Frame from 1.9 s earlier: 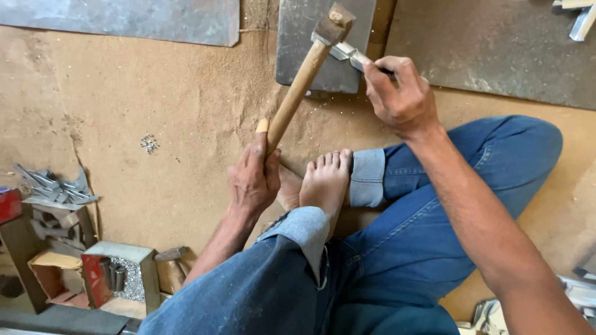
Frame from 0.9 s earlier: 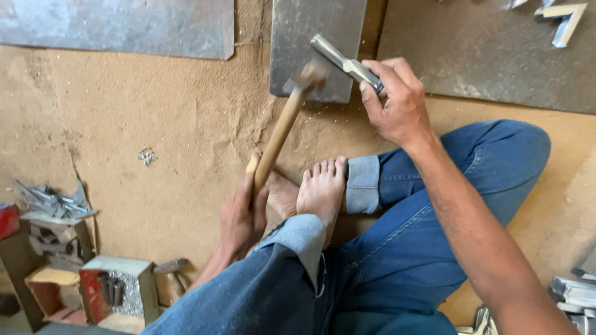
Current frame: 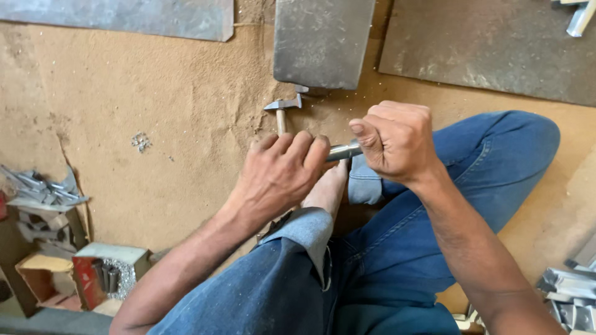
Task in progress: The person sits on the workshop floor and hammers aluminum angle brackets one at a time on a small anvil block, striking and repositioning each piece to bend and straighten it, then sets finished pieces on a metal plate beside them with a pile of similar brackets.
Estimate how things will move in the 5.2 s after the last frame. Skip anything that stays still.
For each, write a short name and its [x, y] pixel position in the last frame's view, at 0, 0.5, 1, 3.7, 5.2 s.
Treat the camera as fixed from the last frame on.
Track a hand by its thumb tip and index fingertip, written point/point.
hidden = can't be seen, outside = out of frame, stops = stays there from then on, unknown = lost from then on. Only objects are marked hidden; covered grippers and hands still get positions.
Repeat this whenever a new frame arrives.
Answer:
wooden-handled hammer: [281, 128] [281, 128] [281, 128] [284, 94] [292, 92]
aluminum angle bracket: [343, 151] [351, 148] [323, 112] hidden hidden
left hand: [332, 164]/[313, 153] [348, 166]/[330, 156] [334, 129]/[340, 130] [272, 163]/[256, 139] [275, 154]/[264, 134]
right hand: [349, 119]/[370, 135] [362, 104]/[356, 135] [317, 159]/[319, 86] unknown

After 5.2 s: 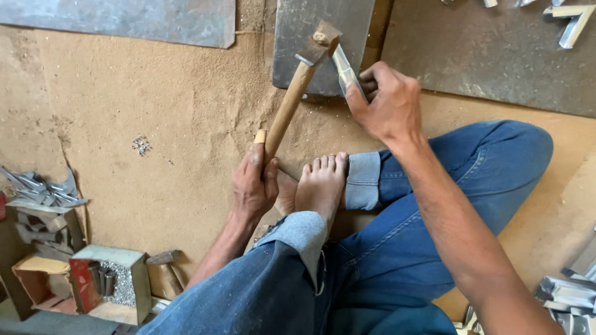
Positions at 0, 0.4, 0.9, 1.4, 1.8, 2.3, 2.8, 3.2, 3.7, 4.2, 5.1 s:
wooden-handled hammer: [292, 99] [280, 106] [301, 98] [303, 101] [299, 124] [275, 135] [275, 135] [275, 135] [275, 135] [275, 135] [293, 95]
aluminum angle bracket: [346, 73] [327, 67] [350, 65] [352, 64] [348, 69] [335, 122] [348, 142] [350, 143] [343, 135] [336, 112] [332, 68]
left hand: [273, 159]/[263, 139] [265, 169]/[248, 145] [274, 163]/[262, 138] [274, 158]/[264, 135] [272, 184]/[263, 166] [300, 157]/[290, 133] [347, 162]/[327, 149] [352, 162]/[330, 148] [344, 148]/[325, 140] [317, 139]/[318, 120] [266, 162]/[252, 136]
right hand: [355, 72]/[364, 71] [354, 67]/[351, 48] [367, 87]/[363, 73] [364, 81]/[364, 67] [361, 84]/[365, 69] [368, 114]/[352, 118] [364, 99]/[361, 143] [366, 96]/[362, 144] [351, 91]/[344, 128] [321, 141]/[328, 87] [306, 87]/[344, 40]

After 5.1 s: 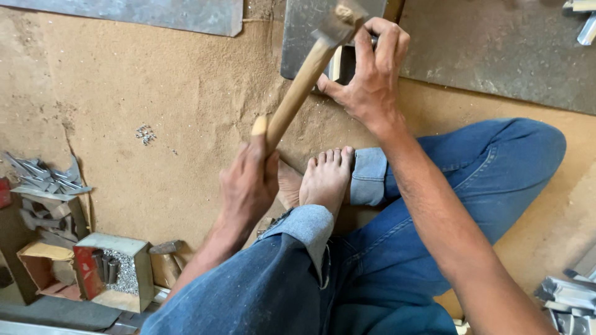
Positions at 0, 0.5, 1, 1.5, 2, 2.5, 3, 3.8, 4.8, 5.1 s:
wooden-handled hammer: [302, 86] [286, 94] [284, 102] [313, 98] [301, 93] [287, 95] [300, 93] [310, 85] [272, 115] [272, 115]
aluminum angle bracket: hidden hidden outside [348, 52] [361, 58] [356, 61] [362, 60] [362, 60] [331, 136] [343, 148]
left hand: [271, 155]/[258, 127] [275, 153]/[260, 127] [275, 158]/[261, 135] [282, 153]/[271, 128] [278, 143]/[267, 120] [272, 148]/[258, 126] [277, 159]/[261, 133] [281, 145]/[270, 120] [314, 151]/[301, 126] [330, 161]/[312, 148]

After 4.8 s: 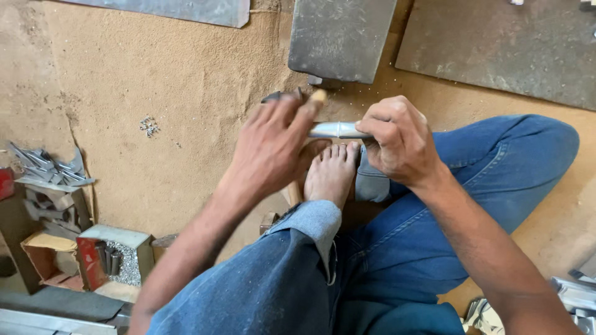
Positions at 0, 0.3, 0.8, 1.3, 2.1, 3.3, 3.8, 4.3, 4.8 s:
wooden-handled hammer: [274, 99] [274, 99] [274, 99] [274, 99] [266, 156] [314, 86] [294, 80] [295, 78] [290, 102]
aluminum angle bracket: [338, 130] [350, 143] [372, 158] [350, 113] [367, 52] hidden hidden hidden hidden
aluminum angle bracket: hidden hidden hidden hidden hidden hidden hidden outside [364, 44]
left hand: [320, 146]/[308, 120] [336, 156]/[318, 142] [370, 177]/[345, 157] [344, 126]/[355, 126] [258, 196]/[249, 170] [288, 139]/[274, 110] [281, 141]/[267, 115] [286, 140]/[273, 115] [284, 153]/[266, 127]
right hand: [363, 123]/[359, 116] [367, 129]/[367, 140] [404, 110]/[384, 145] [330, 152]/[339, 80] [359, 82]/[351, 37] [327, 78]/[368, 31] unknown

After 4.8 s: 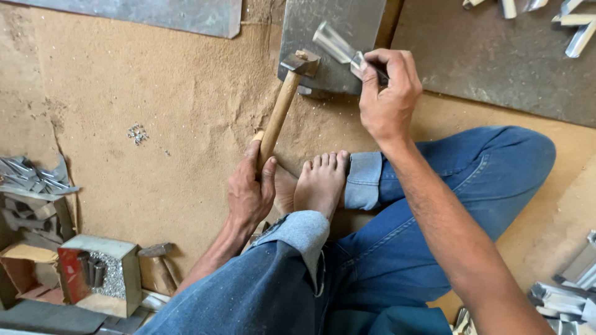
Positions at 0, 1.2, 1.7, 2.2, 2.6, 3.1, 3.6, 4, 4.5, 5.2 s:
wooden-handled hammer: [279, 112] [301, 86] [285, 98] [321, 103] [299, 90] [322, 99] [283, 164] [285, 137] stops
aluminum angle bracket: [352, 57] [359, 56] [356, 70] [345, 56] [365, 61] [365, 66] [357, 98] [344, 159] [368, 172] [338, 130]
left hand: [274, 161]/[256, 135] [283, 134]/[272, 111] [273, 149]/[260, 127] [283, 151]/[273, 123] [281, 140]/[268, 116] [293, 147]/[285, 123] [276, 194]/[269, 180] [328, 162]/[312, 150] [355, 186]/[332, 171] [327, 144]/[340, 139]
right hand: [365, 62]/[371, 58] [366, 61]/[373, 69] [381, 57]/[351, 44] [376, 85]/[376, 77] [373, 79]/[379, 66] [375, 81]/[384, 71] [386, 107]/[369, 106] [353, 133]/[372, 150] [389, 136]/[381, 158] [321, 151]/[327, 100]

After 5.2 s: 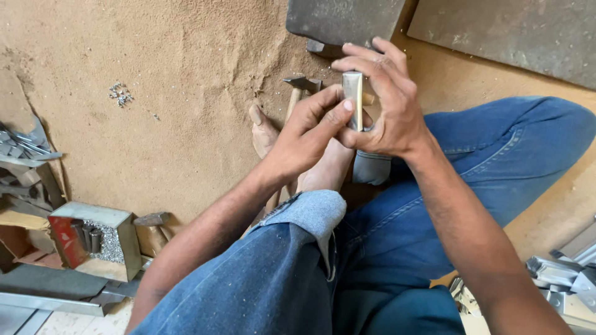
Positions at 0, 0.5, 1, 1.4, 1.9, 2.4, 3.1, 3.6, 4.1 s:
wooden-handled hammer: [293, 102] [273, 134] [307, 67] [314, 61] [232, 76] [204, 105] stops
aluminum angle bracket: [353, 97] [395, 27] [366, 25] [366, 17] [446, 14] hidden hidden hidden hidden
left hand: [338, 113]/[353, 107] [345, 138]/[351, 117] [265, 146]/[253, 117] [274, 138]/[257, 107] [251, 131]/[238, 115] [232, 161]/[215, 150] [173, 185]/[164, 177] [3, 199]/outside [68, 170]/[62, 178]
right hand: [333, 122]/[343, 60] [388, 60]/[376, 8] [349, 36]/outside [348, 34]/outside [412, 17]/outside outside outside unknown

